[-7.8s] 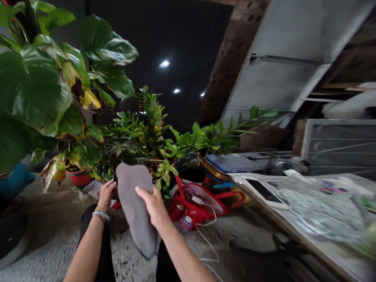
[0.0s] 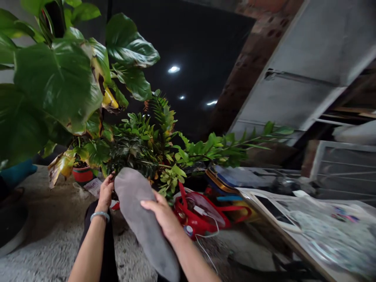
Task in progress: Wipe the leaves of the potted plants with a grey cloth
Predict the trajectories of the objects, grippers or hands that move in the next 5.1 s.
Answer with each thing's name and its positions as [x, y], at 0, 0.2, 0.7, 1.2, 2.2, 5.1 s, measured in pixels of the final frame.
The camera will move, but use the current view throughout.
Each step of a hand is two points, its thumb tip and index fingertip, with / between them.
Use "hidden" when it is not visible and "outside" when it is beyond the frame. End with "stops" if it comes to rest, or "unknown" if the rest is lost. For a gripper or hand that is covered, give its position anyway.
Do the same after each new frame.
grey cloth: [145, 220] [147, 179] [141, 188] [153, 199] [149, 222] [146, 196]
right hand: [142, 198]/[140, 187] [146, 167]/[146, 161] [138, 179]/[137, 173] [148, 183]/[146, 175] [150, 193]/[149, 188] [144, 182]/[141, 177]

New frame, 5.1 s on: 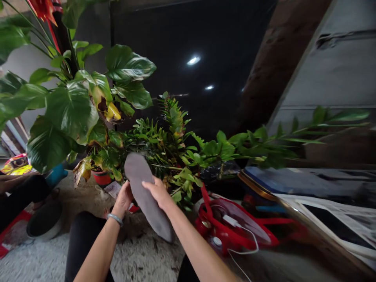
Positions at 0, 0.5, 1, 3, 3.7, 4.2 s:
grey cloth: [147, 196] [158, 189] [154, 185] [175, 192] [163, 176] [164, 189]
left hand: [130, 183]/[135, 181] [131, 179]/[136, 179] [140, 183]/[139, 183] [138, 185]/[136, 175] stops
right hand: [144, 183]/[143, 180] [160, 180]/[160, 179] [154, 177]/[154, 175] [174, 174]/[172, 168] [164, 169]/[165, 167] [162, 175]/[164, 172]

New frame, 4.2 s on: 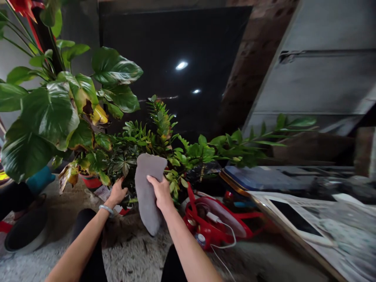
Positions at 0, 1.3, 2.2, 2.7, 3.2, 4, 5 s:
grey cloth: [149, 191] [215, 263] [184, 225] [191, 214] [199, 220] [164, 248] [140, 223]
left hand: [126, 189]/[127, 176] [168, 199]/[170, 198] [156, 206]/[159, 199] [155, 206]/[157, 196] [153, 208]/[156, 197] [140, 209]/[141, 204] unknown
right hand: [148, 178]/[150, 175] [215, 226]/[208, 225] [189, 207]/[185, 208] [196, 202]/[194, 201] [202, 202]/[199, 203] [169, 227]/[167, 229] [135, 196]/[135, 194]

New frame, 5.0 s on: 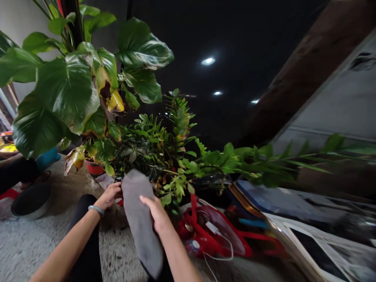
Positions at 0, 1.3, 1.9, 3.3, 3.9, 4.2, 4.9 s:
grey cloth: [142, 221] [140, 197] [156, 178] [119, 212] [120, 205] [121, 170] [127, 203]
right hand: [141, 192]/[140, 190] [138, 181]/[137, 174] [157, 172]/[159, 170] [120, 188]/[121, 188] [118, 182]/[119, 180] [122, 161]/[123, 158] [124, 187]/[125, 186]

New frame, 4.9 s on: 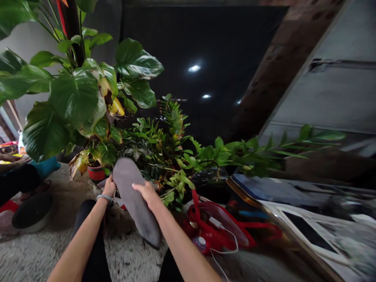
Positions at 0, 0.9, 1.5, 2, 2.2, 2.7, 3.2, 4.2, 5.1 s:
grey cloth: [135, 200] [146, 218] [161, 238] [141, 217] [131, 200] [139, 208] [136, 203] [136, 196] [112, 159]
left hand: [121, 181]/[121, 174] [126, 198]/[126, 192] [164, 232]/[157, 211] [144, 207]/[134, 197] [137, 184]/[126, 177] [148, 193]/[146, 187] [147, 189]/[144, 184] [144, 188]/[142, 184] [117, 156]/[115, 157]
right hand: [131, 185]/[132, 184] [147, 210]/[146, 204] [167, 216]/[164, 215] [152, 201]/[149, 206] [154, 190]/[157, 198] [158, 179]/[156, 180] [163, 171]/[164, 171] [156, 177]/[159, 180] [156, 178]/[158, 182]

